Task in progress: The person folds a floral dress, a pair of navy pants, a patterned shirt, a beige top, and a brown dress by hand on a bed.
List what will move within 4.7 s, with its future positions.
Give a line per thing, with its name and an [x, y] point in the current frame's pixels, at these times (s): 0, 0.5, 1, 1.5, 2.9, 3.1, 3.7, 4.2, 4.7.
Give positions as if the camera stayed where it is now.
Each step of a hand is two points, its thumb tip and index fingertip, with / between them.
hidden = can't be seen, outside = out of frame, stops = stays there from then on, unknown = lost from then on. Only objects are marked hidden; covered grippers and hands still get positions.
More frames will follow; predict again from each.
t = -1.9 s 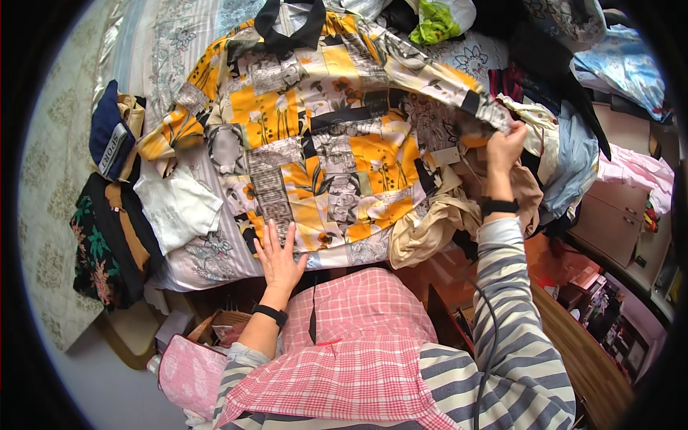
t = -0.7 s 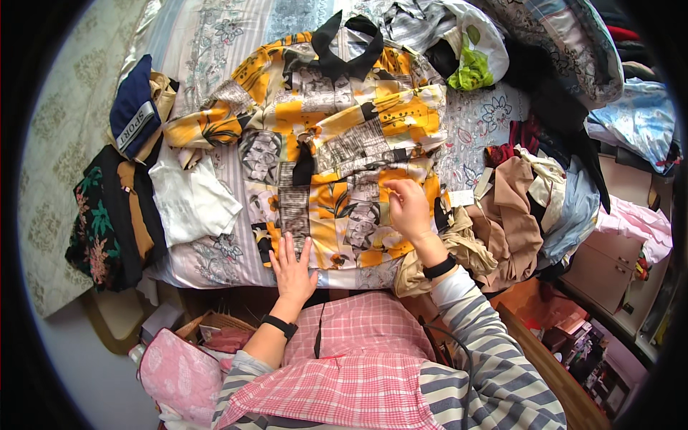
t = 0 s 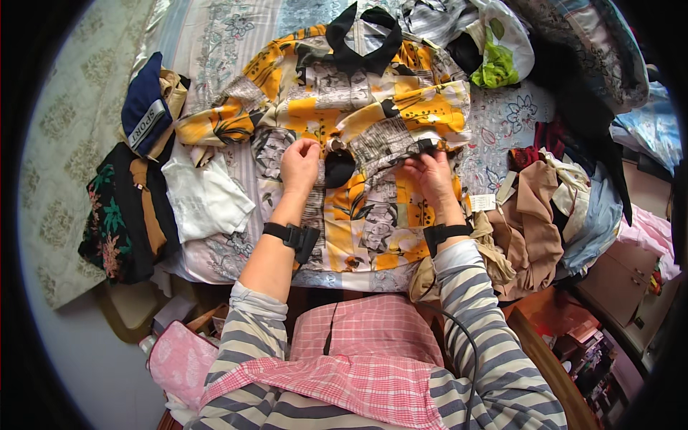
left hand: [321, 146]/[317, 145] [300, 145]/[295, 144] [287, 144]/[285, 138] [292, 134]/[291, 135] [285, 131]/[284, 131] [292, 144]/[291, 132] [286, 113]/[283, 102] [211, 118]/[217, 120] [150, 113]/[159, 109]
right hand: [422, 153]/[423, 146] [424, 147]/[421, 140] [460, 128]/[449, 118] [461, 135]/[457, 127] [452, 134]/[458, 123] [453, 134]/[459, 123] [474, 143]/[471, 134] [458, 148]/[461, 138] [461, 148]/[462, 140]

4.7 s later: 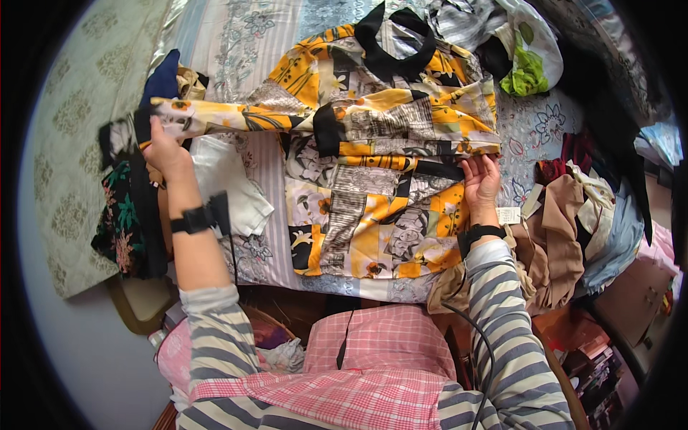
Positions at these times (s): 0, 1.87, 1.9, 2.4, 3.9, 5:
yellow patterned shirt with black collar: [389, 150] [379, 154] [383, 152] [382, 152] [381, 139] [326, 206]
left hand: [158, 116]/[167, 111] [266, 247]/[275, 241] [266, 246]/[275, 240] [268, 242]/[274, 245] [296, 169]/[270, 164] [292, 250]/[302, 251]
right hand: [485, 157]/[486, 148] [476, 227]/[476, 216] [472, 231]/[473, 217] [455, 230]/[464, 225] [449, 199]/[462, 208] [348, 262]/[358, 238]

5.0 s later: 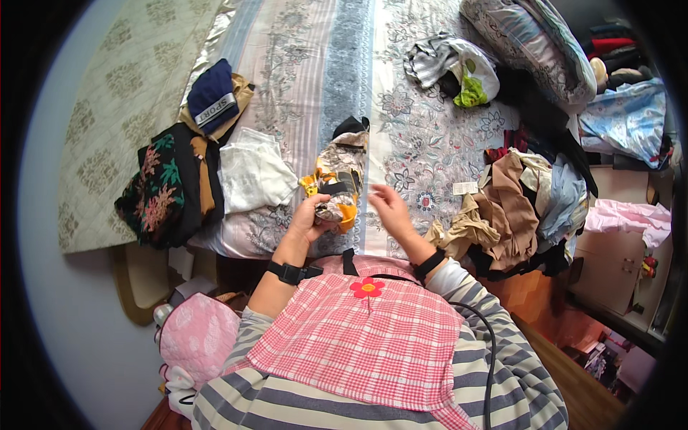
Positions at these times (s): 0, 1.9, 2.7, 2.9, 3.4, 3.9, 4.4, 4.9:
yellow patterned shirt with black collar: [340, 181] [139, 206] stops
beige top: [462, 229] [462, 229] [457, 213] [426, 231] [412, 237] [461, 222] [404, 194] [408, 217]
left hand: [323, 197]/[328, 200] [327, 220]/[330, 216] [365, 248]/[366, 237] [381, 262]/[386, 248] [394, 209]/[404, 197] [406, 223]/[406, 206] [374, 191]/[403, 181] [357, 166]/[394, 164]
right hand: [362, 201]/[365, 193] [438, 288]/[438, 284] [443, 236]/[445, 240] [420, 282]/[413, 281] [434, 273]/[424, 228] [487, 185]/[474, 176] [492, 146]/[482, 117] [446, 218]/[450, 176]

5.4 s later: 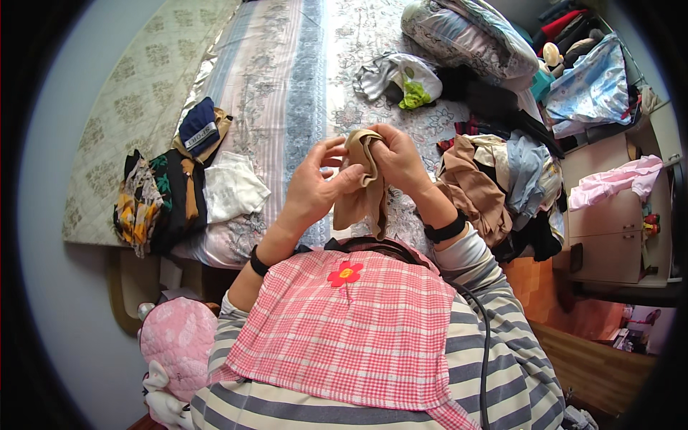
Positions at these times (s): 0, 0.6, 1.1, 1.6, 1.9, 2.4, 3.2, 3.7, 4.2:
beige top: [362, 183] [367, 176] [366, 182] [347, 184] [321, 166] [344, 173] [339, 148] [334, 119] [345, 133]
left hand: [356, 170]/[344, 144] [371, 182]/[357, 165] [370, 191]/[356, 166] [314, 154]/[315, 147] [283, 119]/[286, 117] [243, 152]/[253, 146] [254, 97]/[267, 95] [240, 73]/[261, 75] [272, 97]/[280, 95]
right hand: [372, 142]/[363, 137] [369, 142]/[364, 140] [365, 143]/[361, 140] [361, 171]/[360, 160] [380, 180]/[373, 172] [417, 142]/[411, 138] [399, 86]/[397, 89] [411, 65]/[406, 59] [416, 69]/[412, 61]

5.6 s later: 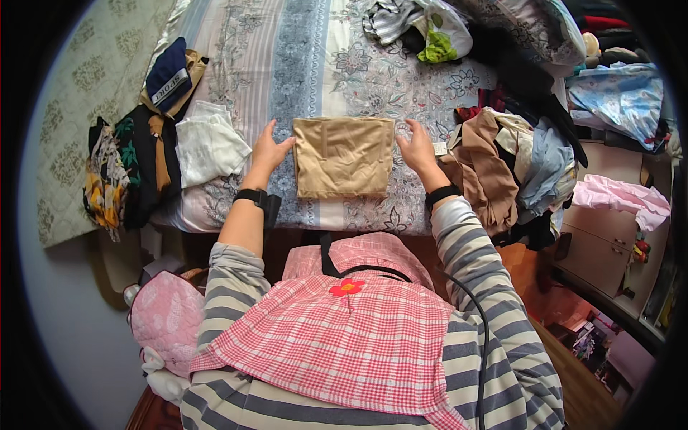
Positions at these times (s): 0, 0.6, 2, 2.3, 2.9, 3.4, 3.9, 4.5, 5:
beige top: [343, 157] [343, 160] [347, 149] [343, 150] [339, 174] [191, 73] [160, 83] stops
left hand: [294, 142]/[280, 129] [318, 187]/[314, 187] [308, 146]/[283, 145] [308, 154]/[290, 159] [323, 161]/[335, 159] [157, 74]/[170, 66] [239, 148]/[235, 142] [253, 184]/[254, 180] [285, 179]/[285, 175]
right hand: [397, 137]/[406, 124] [375, 188]/[383, 187] [396, 155]/[406, 157] [381, 154]/[388, 156] [344, 200]/[336, 200] [359, 189]/[354, 181] [410, 230]/[407, 237] [474, 184]/[495, 180] [501, 179]/[501, 172]

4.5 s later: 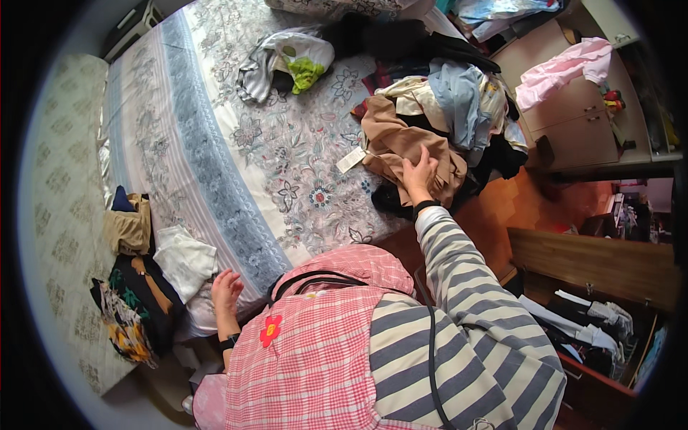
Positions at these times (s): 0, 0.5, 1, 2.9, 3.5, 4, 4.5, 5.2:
brown dress: [411, 153] [409, 149] [422, 158] hidden hidden [117, 166] [229, 222] [234, 208]
left hand: [229, 273]/[229, 269] [243, 258]/[244, 254] [302, 190]/[288, 156] unknown
right hand: [406, 162]/[422, 146] [425, 141]/[423, 135] [426, 107]/[420, 93] unknown

